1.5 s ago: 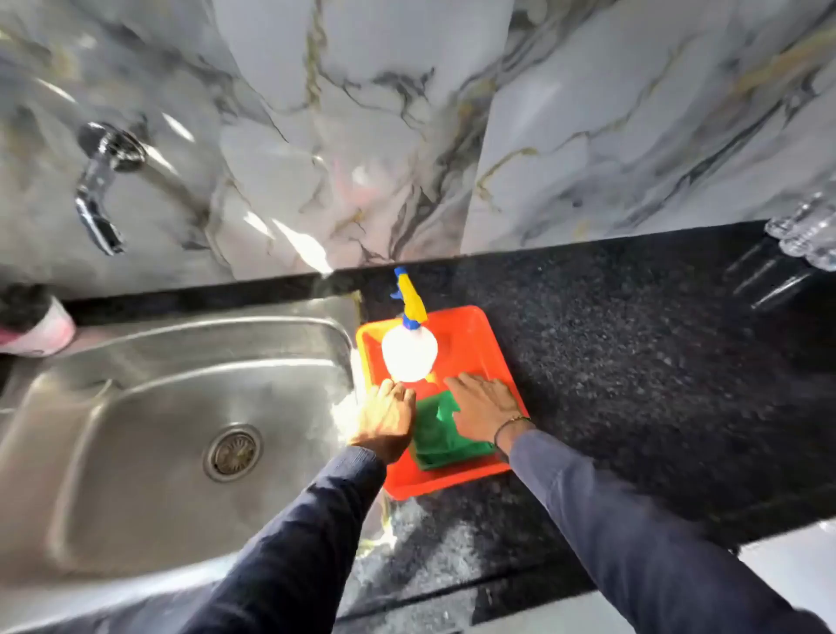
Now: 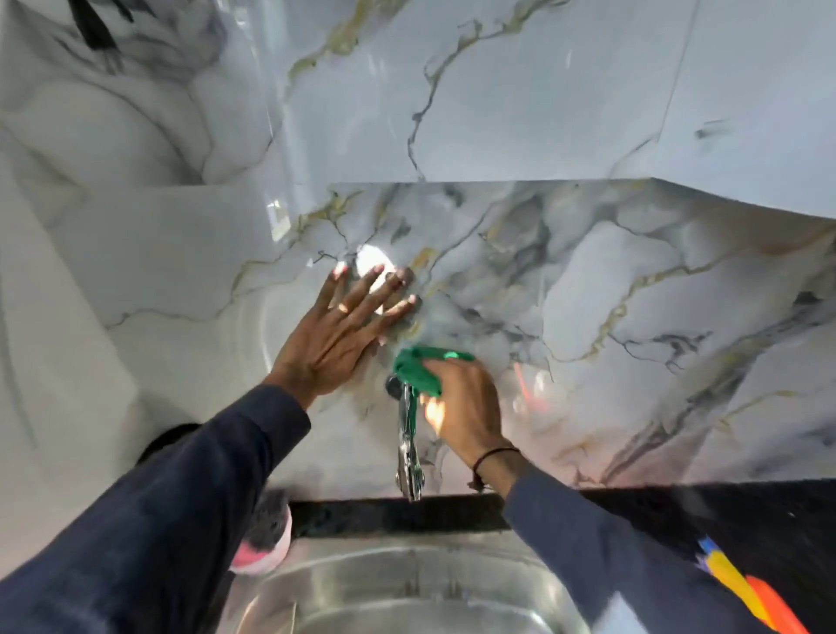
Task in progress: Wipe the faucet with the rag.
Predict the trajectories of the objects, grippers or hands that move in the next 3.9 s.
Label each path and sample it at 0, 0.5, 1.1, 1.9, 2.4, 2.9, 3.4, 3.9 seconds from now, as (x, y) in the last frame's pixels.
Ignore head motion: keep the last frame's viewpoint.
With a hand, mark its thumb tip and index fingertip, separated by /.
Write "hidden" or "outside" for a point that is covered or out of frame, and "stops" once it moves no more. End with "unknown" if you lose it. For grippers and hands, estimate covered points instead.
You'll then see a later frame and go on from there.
green rag: (423, 367) (424, 413) (415, 423) (442, 533) (340, 489) (390, 384) (434, 417) (392, 397)
left hand: (383, 333)/(409, 291) (387, 328)/(414, 293) (384, 324)/(410, 289) (394, 465)/(377, 448) (339, 469)/(326, 469) (424, 385)/(413, 386) (402, 403)/(429, 409) (419, 420)/(404, 396)
right hand: (432, 396)/(416, 364) (428, 406)/(445, 393) (427, 439)/(403, 427) (462, 527)/(448, 504) (459, 384)/(447, 333) (448, 324)/(420, 286) stops

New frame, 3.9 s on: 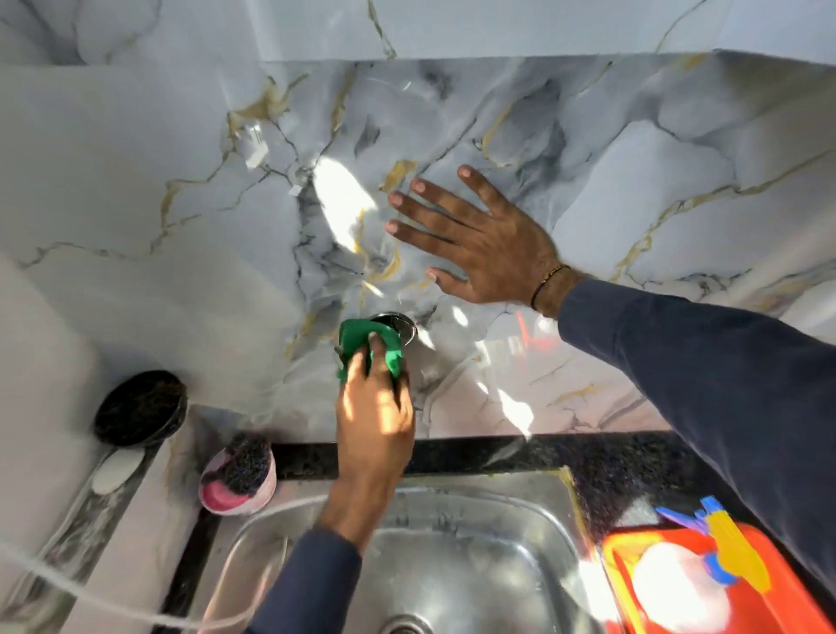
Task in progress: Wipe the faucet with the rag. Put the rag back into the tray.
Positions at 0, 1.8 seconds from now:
green rag: (367, 345) outside
left hand: (398, 372)/(383, 344) outside
right hand: (432, 255)/(397, 208) outside

